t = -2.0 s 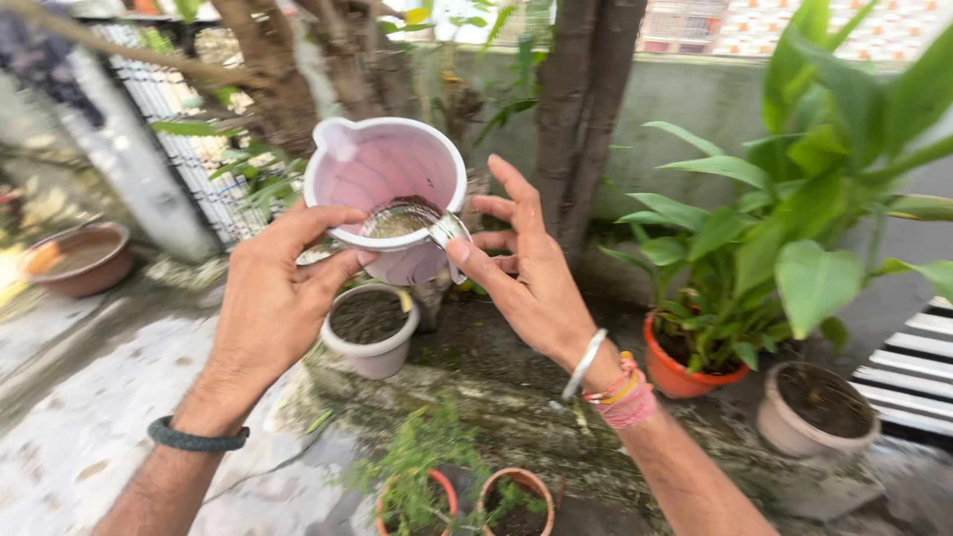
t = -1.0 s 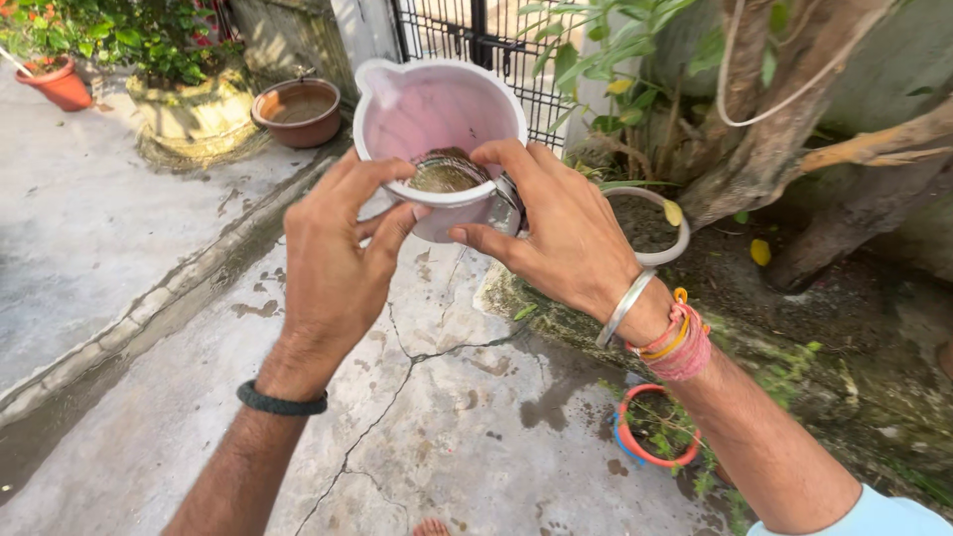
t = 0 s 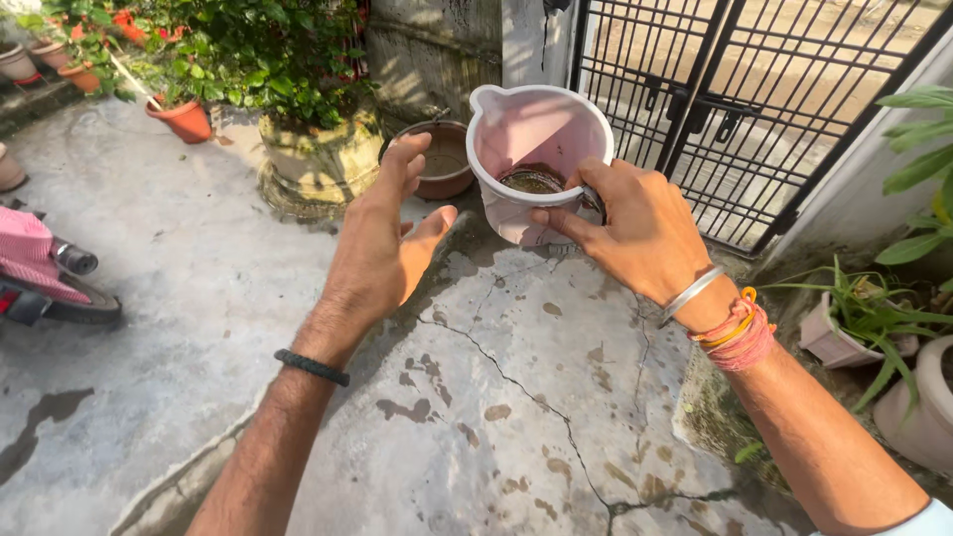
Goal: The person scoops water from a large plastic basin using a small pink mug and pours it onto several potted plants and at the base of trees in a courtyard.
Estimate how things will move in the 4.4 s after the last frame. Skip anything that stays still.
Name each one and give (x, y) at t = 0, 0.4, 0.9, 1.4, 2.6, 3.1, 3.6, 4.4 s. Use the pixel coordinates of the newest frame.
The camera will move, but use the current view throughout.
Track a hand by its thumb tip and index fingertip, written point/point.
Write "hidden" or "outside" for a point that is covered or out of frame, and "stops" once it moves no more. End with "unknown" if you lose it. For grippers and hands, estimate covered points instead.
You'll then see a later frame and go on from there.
small pink plastic mug: (539, 159) (468, 93) outside outside outside (381, 18) (388, 41) (425, 106)
left hand: (449, 207)/(416, 128) (435, 126)/(430, 74) (352, 15)/outside outside outside (375, 40)/(373, 28) (380, 59)/(382, 51) (401, 122)/(402, 116)
right hand: (537, 213)/(576, 188) (472, 143)/(504, 121) (381, 10)/outside outside outside (376, 28)/(385, 25) (382, 55)/(393, 49) (413, 119)/(413, 115)

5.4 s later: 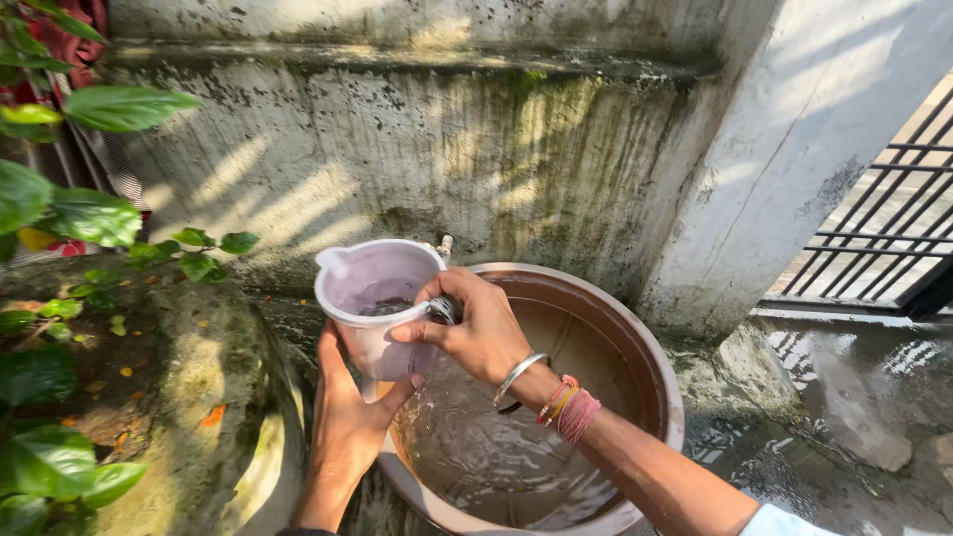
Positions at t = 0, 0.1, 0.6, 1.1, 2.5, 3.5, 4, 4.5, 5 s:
small pink plastic mug: (381, 305) (363, 306) (377, 297) (397, 288) (381, 314) (367, 242) (327, 278) (265, 286) (251, 240)
left hand: (420, 379)/(336, 314) (408, 365)/(308, 304) (444, 332)/(303, 298) (468, 309)/(319, 296) (258, 384)/(207, 358) (239, 363)/(209, 329) (233, 420)/(204, 390) (161, 423)/(127, 389) (162, 355)/(127, 313)
right hand: (402, 335)/(427, 310) (387, 338)/(408, 315) (460, 323)/(447, 243) (447, 383)/(457, 273) (384, 402)/(402, 280) (368, 324)/(391, 212) (317, 336)/(338, 234) (233, 351)/(258, 273) (225, 350)/(261, 236)

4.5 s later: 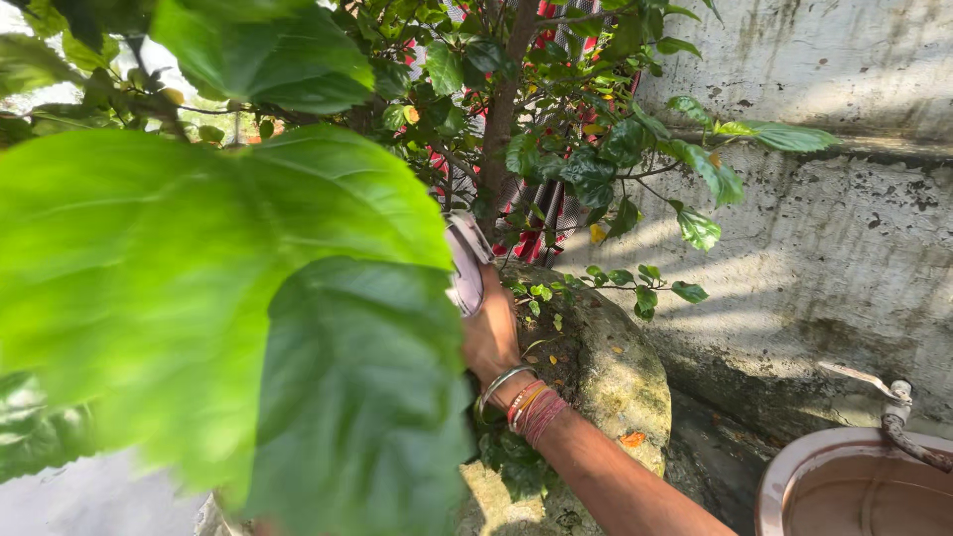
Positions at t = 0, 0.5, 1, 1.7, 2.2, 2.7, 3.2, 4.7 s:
small pink plastic mug: (460, 268) (467, 230) (453, 235) (439, 232) (430, 230) (486, 241) (492, 260) (447, 227)
left hand: (375, 324)/(367, 299) (395, 280)/(390, 253) (422, 270)/(410, 234) (429, 266)/(403, 233) (421, 261)/(401, 239) (421, 264)/(415, 238) (403, 273)/(394, 251) (427, 261)/(400, 218)
right hand: (428, 297)/(459, 260) (428, 283)/(472, 232) (424, 287)/(468, 244) (430, 285)/(469, 242) (421, 284)/(465, 219) (470, 285)/(523, 248) (480, 302)/(526, 247) (442, 256)/(469, 229)

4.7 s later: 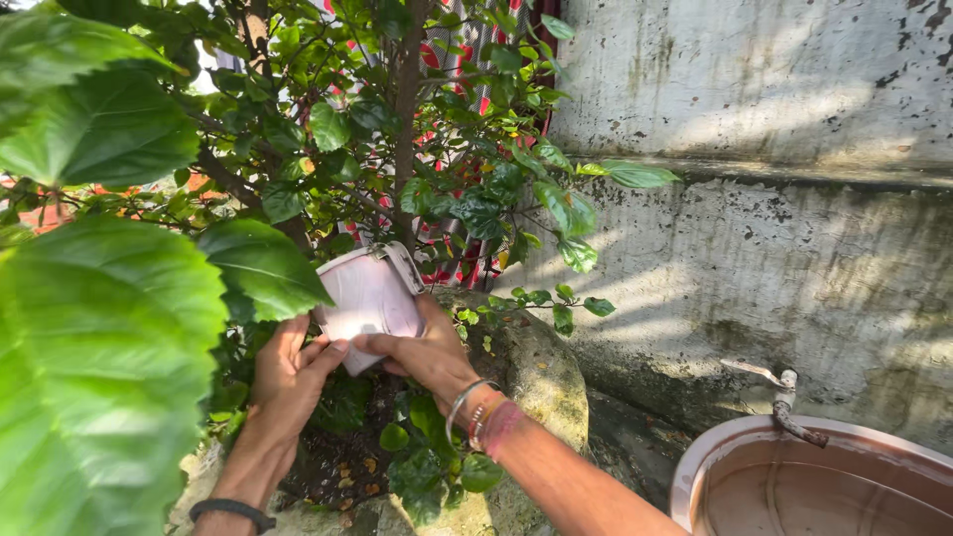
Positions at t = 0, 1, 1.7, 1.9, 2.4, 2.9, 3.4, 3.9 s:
small pink plastic mug: (368, 304) (365, 298) (361, 293) (360, 293) (358, 288) (357, 288) (347, 285) (342, 302)
left hand: (346, 343)/(316, 296) (356, 355)/(321, 301) (349, 351)/(318, 297) (344, 345)/(324, 298) (334, 343)/(316, 300) (330, 343)/(310, 300) (320, 341)/(311, 299) (322, 351)/(312, 328)
right hand: (361, 340)/(394, 302) (355, 336)/(396, 306) (350, 344)/(386, 281) (348, 341)/(384, 282) (343, 340)/(380, 276) (335, 338)/(395, 276) (327, 341)/(403, 271) (329, 351)/(370, 290)

